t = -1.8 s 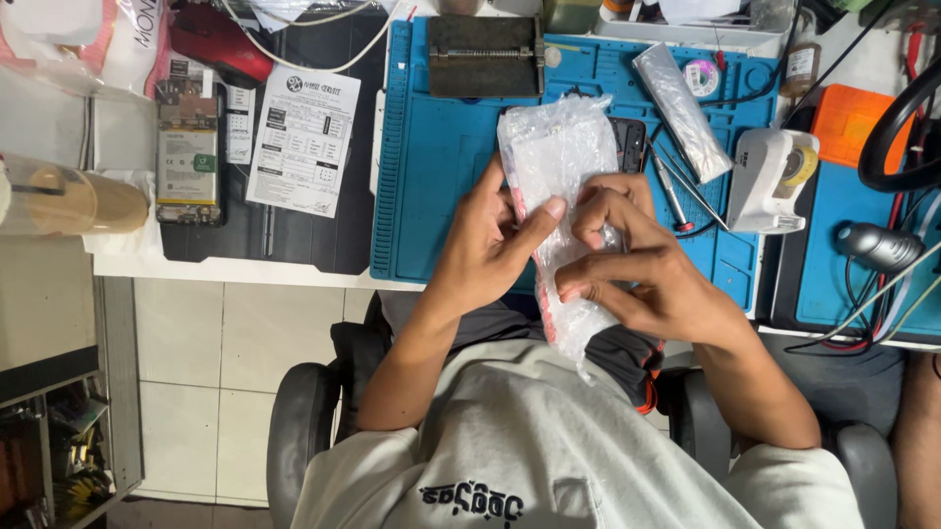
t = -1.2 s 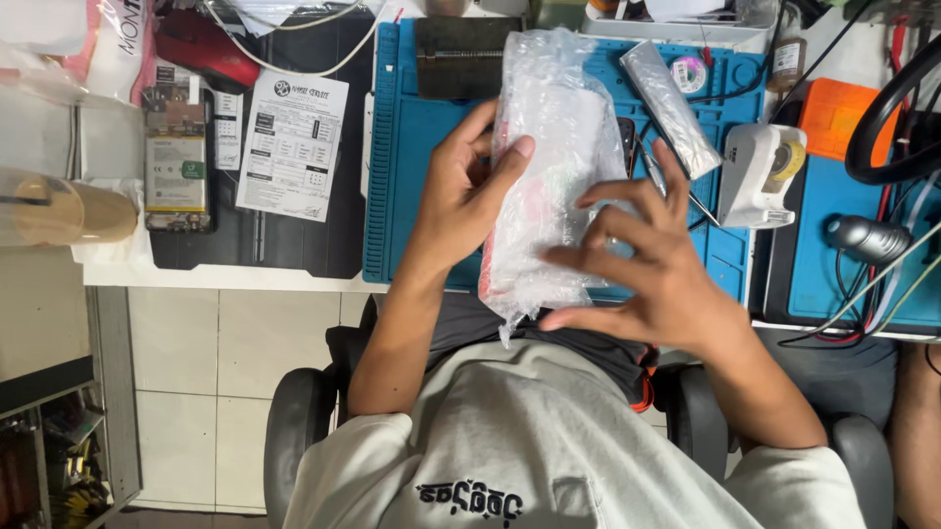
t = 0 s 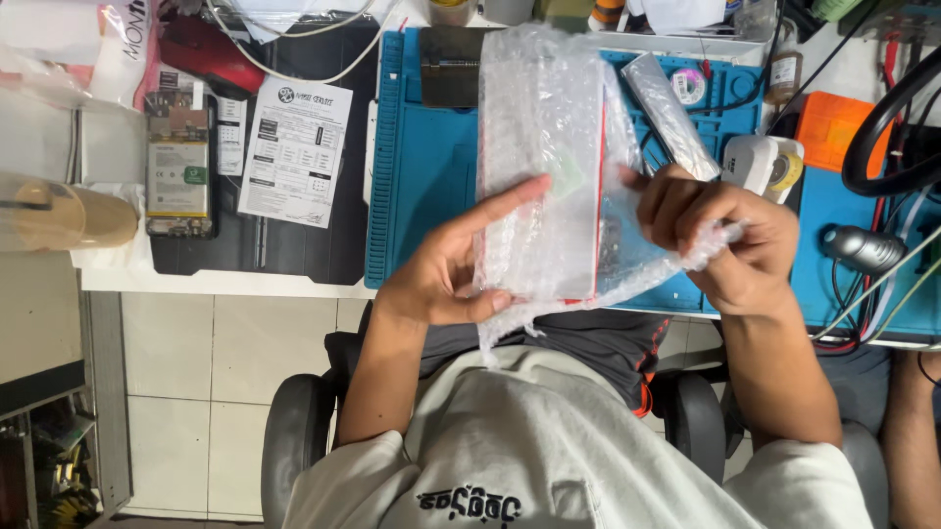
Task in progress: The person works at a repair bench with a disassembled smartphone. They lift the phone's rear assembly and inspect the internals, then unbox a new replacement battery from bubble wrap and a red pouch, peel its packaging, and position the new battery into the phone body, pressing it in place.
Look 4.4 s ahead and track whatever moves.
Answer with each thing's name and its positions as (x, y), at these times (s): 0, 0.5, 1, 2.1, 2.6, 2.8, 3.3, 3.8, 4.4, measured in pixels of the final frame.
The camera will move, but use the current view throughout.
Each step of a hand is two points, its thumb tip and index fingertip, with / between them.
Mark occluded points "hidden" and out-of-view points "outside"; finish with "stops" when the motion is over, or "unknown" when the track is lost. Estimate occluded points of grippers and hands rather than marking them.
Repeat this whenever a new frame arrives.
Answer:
clear bubble wrap: (556, 191) (511, 174) (400, 181) hidden hidden hidden hidden hidden hidden
screen protector in white sleeve with green and pink stickers: (556, 176) (527, 156) (470, 169) (529, 101) (519, 134) (503, 139) (433, 141) (343, 135) (306, 168)
red and purple padded pouch: (556, 184) (519, 170) (440, 202) (483, 147) (480, 169) (467, 171) (406, 185) (237, 243) (413, 165)
left hand: (506, 296)/(537, 192) (489, 271)/(465, 138) (411, 201)/(395, 150) unknown
right hand: (690, 250)/(676, 253) (555, 225)/(588, 180) (505, 196)/(496, 185) (543, 140)/(533, 107) (533, 171)/(536, 128) (520, 174)/(527, 125) (460, 164)/(455, 129) (355, 155)/(372, 114) (483, 251)/(501, 220)

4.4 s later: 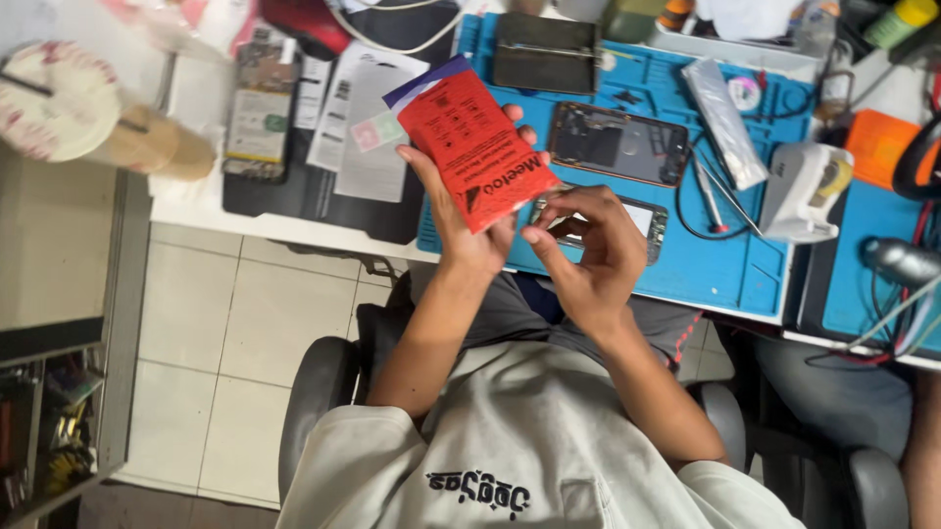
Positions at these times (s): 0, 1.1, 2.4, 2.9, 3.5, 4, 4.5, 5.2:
red and purple padded pouch: (470, 144) (534, 139) (529, 138) (513, 137) (510, 153) (523, 195) (523, 176) (492, 208)
left hand: (399, 156)/(481, 102) (499, 204)/(570, 117) (476, 191)/(561, 126) (456, 193)/(540, 116) (465, 223)/(533, 127) (515, 266)/(560, 143) (605, 207)/(554, 139) (580, 222)/(471, 148)
right hand: (531, 229)/(554, 200) (617, 221)/(636, 199) (631, 231)/(622, 204) (598, 242)/(619, 212) (607, 230)/(625, 212) (607, 226)/(624, 212) (621, 219)/(632, 220) (622, 216)/(625, 212)

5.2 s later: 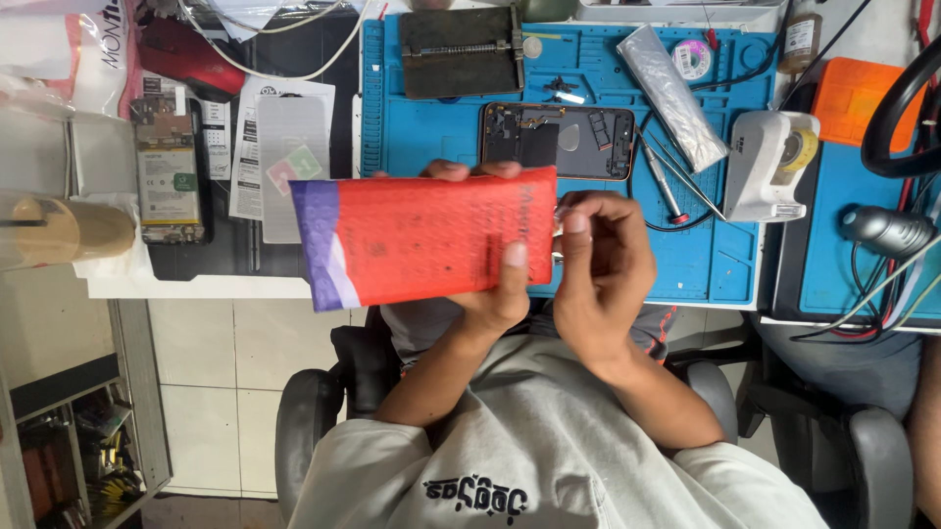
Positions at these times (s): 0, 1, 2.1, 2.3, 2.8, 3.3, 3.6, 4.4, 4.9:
red and purple padded pouch: (426, 235) (433, 202) (458, 177) (471, 146) (472, 162) (509, 141) (531, 131) (529, 123) (502, 147)
left hand: (518, 240)/(391, 176) (396, 252)/(454, 150) (415, 175)/(497, 143) (468, 170)/(421, 115) (498, 171)/(405, 111) (564, 244)/(508, 169) (563, 246)/(546, 228) (520, 216)/(526, 211) (442, 195)/(432, 124)
right hand: (571, 218)/(574, 213) (552, 255)/(559, 242) (519, 250)/(533, 222) (527, 244)/(529, 223) (548, 267)/(531, 248) (592, 223)/(571, 206) (559, 244)/(579, 201) (553, 227)/(570, 196) (552, 233)/(564, 227)

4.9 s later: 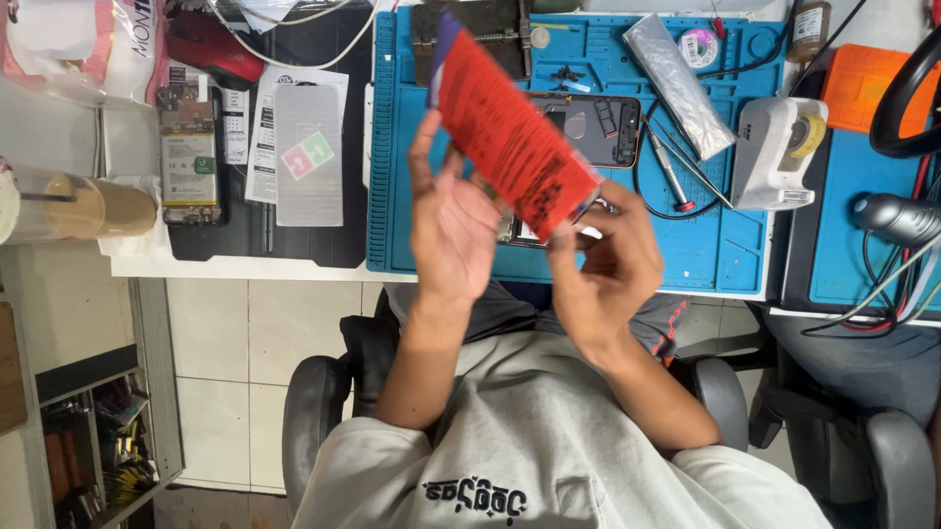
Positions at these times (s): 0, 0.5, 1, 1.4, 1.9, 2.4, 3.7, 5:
red and purple padded pouch: (507, 129) (423, 154) (356, 143) (314, 151) (301, 141) (301, 141) (301, 141) (309, 128)
replacement phone screen with flex cable: hidden (526, 254) (568, 232) (580, 198) (653, 166) (677, 151) (677, 203) (533, 155)
left hand: (448, 179)/(441, 113) (408, 119)/(401, 113) (325, 111)/(333, 100) (345, 163)/(258, 77) (390, 133)/(315, 71) (758, 514)/(816, 520) (605, 264)/(614, 86) (374, 157)/(269, 103)
right hand: (557, 221)/(570, 214) (556, 290)/(572, 293) (657, 253)/(662, 261) (682, 181)/(672, 193) (780, 150)/(736, 135) (816, 89)/(759, 109) (643, 280)/(732, 109) (530, 229)/(488, 85)

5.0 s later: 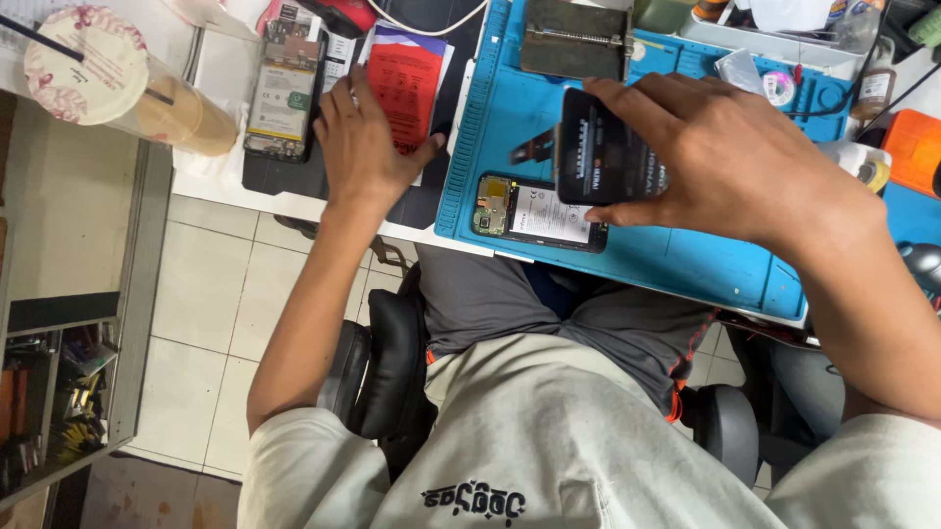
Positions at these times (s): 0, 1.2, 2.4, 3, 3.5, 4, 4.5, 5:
red and purple padded pouch: (401, 91) (693, 250) (686, 245) (668, 245) stops
replacement phone screen with flex cable: (625, 150) (745, 201) (756, 182) (636, 200) (572, 192) (622, 183) (575, 191) (564, 188)
opened phone body with white battery: (540, 213) (531, 219) (503, 228) (532, 228) (520, 227) (534, 229) (520, 231) (523, 233)
left hand: (435, 141)/(352, 66) (533, 268)/(560, 173) (598, 288)/(639, 192) (519, 270)/(544, 153) (498, 240)/(487, 191) (493, 222)/(498, 208) (494, 221)/(498, 206) (499, 224)/(488, 216)
right hand: (603, 221)/(599, 77) (725, 275)/(759, 134) (729, 260)/(774, 107) (623, 268)/(614, 150) (552, 258)/(547, 144) (606, 252)/(625, 135) (555, 259)/(552, 144) (545, 255)/(541, 144)

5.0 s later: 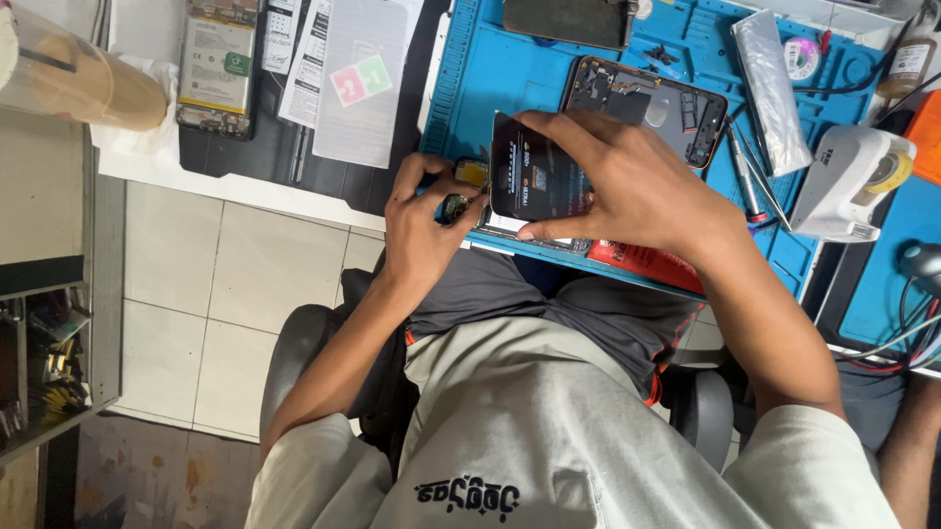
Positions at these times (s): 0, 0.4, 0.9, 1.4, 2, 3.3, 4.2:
replacement phone screen with flex cable: (551, 169) (547, 165) (604, 188) (646, 213) (648, 219) stops
left hand: (481, 199)/(469, 191) (482, 199)/(468, 192) (484, 201)/(476, 186) (483, 201)/(482, 185) (484, 204)/(482, 193) (464, 215)/(480, 198) (465, 217)/(480, 200)
right hand: (527, 243)/(526, 117) (526, 241)/(524, 112) (582, 258)/(585, 131) (631, 268)/(637, 158) (631, 276)/(632, 164) (640, 275)/(637, 161) (640, 277)/(642, 163)

